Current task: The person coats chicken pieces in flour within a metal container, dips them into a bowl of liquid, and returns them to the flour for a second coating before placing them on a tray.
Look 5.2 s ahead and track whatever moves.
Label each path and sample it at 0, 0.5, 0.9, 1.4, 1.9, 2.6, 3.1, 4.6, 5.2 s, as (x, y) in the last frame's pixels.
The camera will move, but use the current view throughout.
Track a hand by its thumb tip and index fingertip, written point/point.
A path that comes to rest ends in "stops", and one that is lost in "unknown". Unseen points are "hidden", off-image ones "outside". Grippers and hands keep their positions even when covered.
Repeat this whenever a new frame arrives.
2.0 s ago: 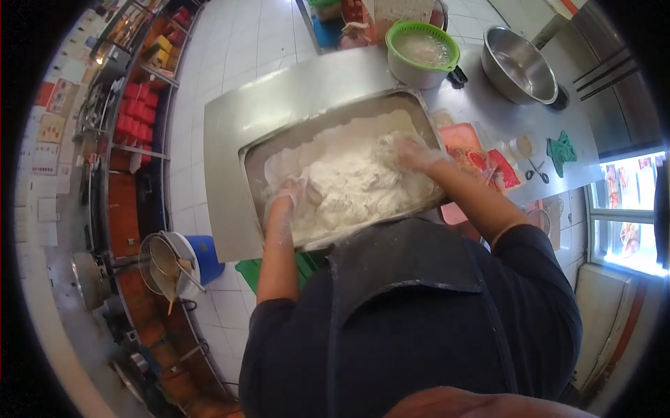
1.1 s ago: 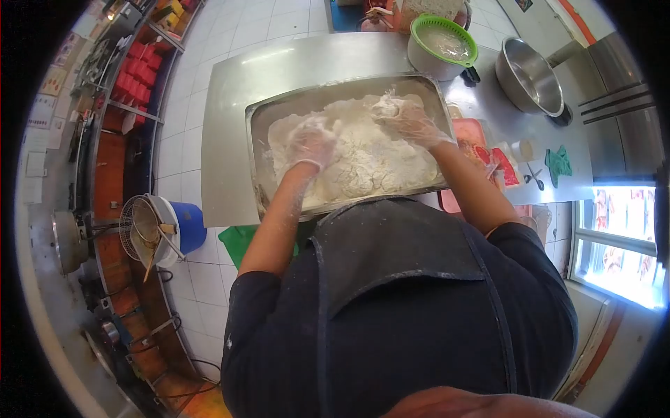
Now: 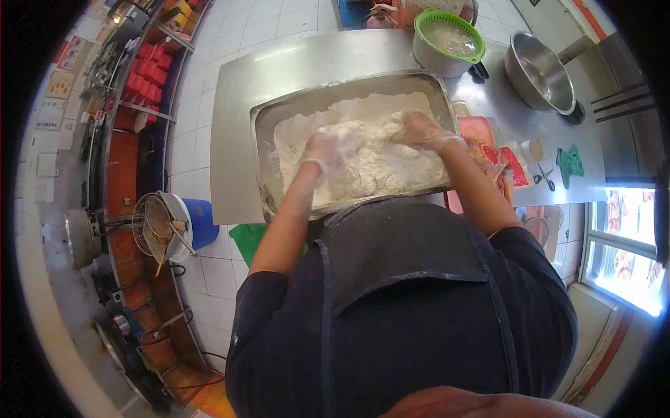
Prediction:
flour-coated chicken piece: (395, 127) (377, 115) (390, 106) (404, 104) (408, 98) (386, 101) (395, 93) (443, 32) hidden
flour-coated chicken piece: (343, 134) (353, 126) (353, 122) (333, 128) (323, 122) (344, 115) (329, 132) (317, 146) (350, 116)
left hand: (346, 132)/(348, 136) (358, 122)/(369, 128) (355, 113)/(370, 118) (317, 116)/(334, 120) (326, 124)/(329, 114) (332, 101)/(343, 98) (318, 118)/(323, 114) (307, 132)/(309, 129) (342, 97)/(349, 100)
right hand: (390, 137)/(400, 130) (370, 115)/(374, 113) (385, 106)/(385, 103) (396, 106)/(395, 105) (403, 102)/(402, 95) (382, 109)/(380, 103) (392, 101)/(392, 93) (464, 26)/(463, 28) (451, 31)/(448, 29)

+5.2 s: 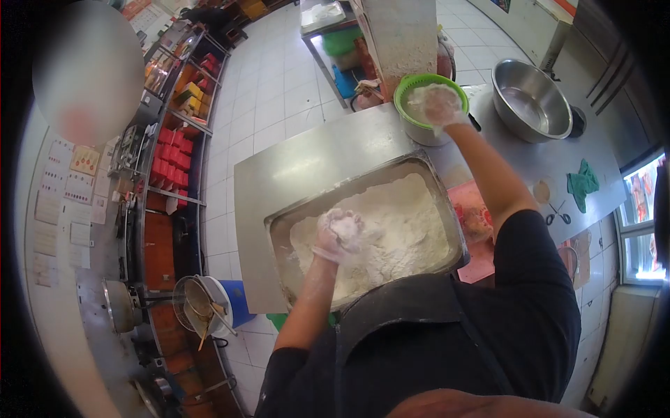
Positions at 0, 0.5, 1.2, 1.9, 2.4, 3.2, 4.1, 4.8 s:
flour-coated chicken piece: (344, 226) (378, 210) (426, 101) (423, 104) hidden hidden hidden hidden
flour-coated chicken piece: hidden hidden hidden hidden hidden hidden (387, 228) (375, 212)
left hand: (335, 209)/(341, 210) (358, 198)/(382, 197) (334, 232)/(357, 232) (343, 230)/(360, 228) (319, 240)/(323, 239) (344, 237)/(340, 234) (349, 241)/(349, 235) (341, 255)/(337, 259)
right hand: (426, 103)/(423, 101) (378, 218)/(385, 211) (436, 96)/(439, 93) (439, 111)/(441, 109) (416, 115)/(414, 108) (357, 260)/(371, 240) (384, 238)/(392, 225) (374, 226)/(377, 214)

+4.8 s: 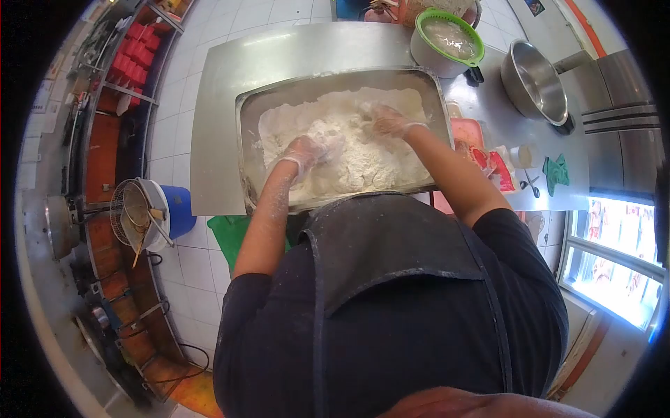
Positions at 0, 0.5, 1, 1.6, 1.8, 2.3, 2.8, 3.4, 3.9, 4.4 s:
flour-coated chicken piece: (368, 111) (380, 107) (362, 114) (412, 106) (366, 103) (367, 102) (368, 107) (388, 107) (479, 40) (466, 47)
flour-coated chicken piece: (327, 140) (287, 122) (337, 126) (311, 113) (341, 106) (344, 109) (337, 104) (333, 123) (308, 137) (314, 137)
left hand: (320, 148)/(313, 153) (296, 118)/(300, 120) (341, 124)/(339, 121) (324, 107)/(325, 106) (349, 103)/(347, 101) (348, 107)/(348, 106) (347, 102)/(347, 101) (347, 122)/(348, 118) (304, 130)/(311, 127) (308, 130)/(313, 127)
right hand: (365, 125)/(369, 115) (372, 118)/(379, 109) (353, 121)/(351, 116) (395, 116)/(400, 107) (364, 111)/(369, 105) (362, 114)/(370, 105) (364, 120)/(367, 111) (383, 121)/(387, 108) (478, 42)/(481, 41) (478, 34)/(481, 37)

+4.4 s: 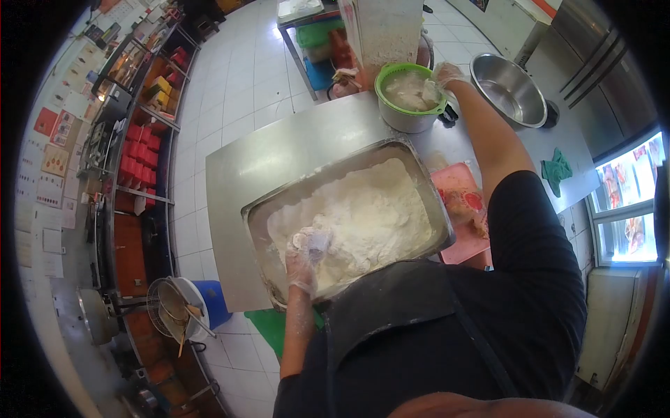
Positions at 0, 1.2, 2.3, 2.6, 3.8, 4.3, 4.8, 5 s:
flour-coated chicken piece: (313, 240) (366, 211) (398, 177) (411, 101) (405, 86) (400, 87) (397, 88) hidden
left hand: (306, 236)/(311, 232) (349, 203)/(359, 198) (333, 240)/(330, 232) (325, 266)/(317, 255) (316, 269)/(317, 257) (313, 281)/(320, 269) (314, 280)/(321, 268) (311, 278)/(315, 266)
right hand: (435, 74)/(438, 75) (367, 215)/(358, 207) (387, 192)/(385, 185) (396, 114)/(397, 110) (406, 77)/(407, 79) (399, 89)/(407, 82) (396, 92)/(401, 83) (386, 98)/(390, 93)

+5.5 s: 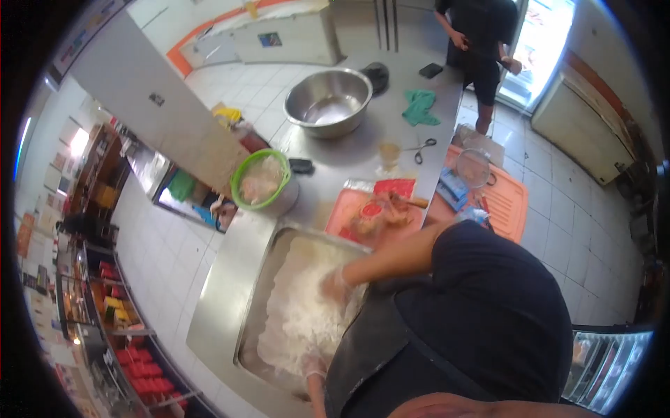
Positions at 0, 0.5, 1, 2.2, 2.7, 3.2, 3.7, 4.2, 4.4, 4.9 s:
flour-coated chicken piece: hidden hidden hidden (321, 273) (313, 264) (305, 271) (294, 282) (307, 281) (306, 284) (294, 285)
flour-coated chicken piece: hidden hidden hidden (308, 287) (303, 288) (294, 291) (296, 309) (287, 306) (283, 309) (288, 308)
left hand: (316, 354)/(314, 352) (319, 340)/(316, 339) (307, 315)/(299, 310) (303, 276)/(314, 273) (305, 275)/(306, 268) (303, 290)/(299, 285) (294, 296)/(298, 292) (286, 301)/(284, 297) (287, 306)/(282, 301) (299, 303)/(293, 295)
right hand: (343, 314)/(329, 299) (347, 309)/(337, 303) (352, 298)/(325, 288) (327, 294)/(317, 283) (316, 281)/(312, 274) (313, 290)/(304, 282) (304, 301)/(287, 287) (317, 291)/(315, 276) (322, 296)/(319, 285) (293, 289)/(291, 287)

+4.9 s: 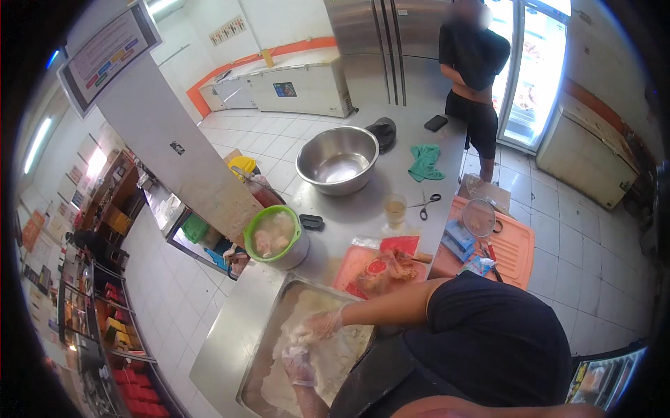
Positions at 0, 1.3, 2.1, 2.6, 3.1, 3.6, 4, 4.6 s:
flour-coated chicken piece: (300, 334) (300, 341) (294, 341) (305, 347) (282, 342) (297, 338) (302, 348) (287, 347)
flour-coated chicken piece: (294, 354) (278, 356) (284, 362) (278, 376) (281, 389) (300, 365) stops
left hand: (304, 350)/(299, 343) (273, 351)/(280, 350) (278, 365)/(282, 355) (279, 383)/(279, 382) (280, 391)/(280, 388) (303, 364)/(305, 363) (296, 374)/(295, 371) (298, 373)/(296, 374)
right hand: (299, 338)/(297, 335) (300, 347)/(295, 334) (296, 351)/(290, 342) (312, 359)/(308, 347) (282, 347)/(278, 335) (298, 353)/(294, 342) (314, 366)/(309, 346) (283, 353)/(286, 351)

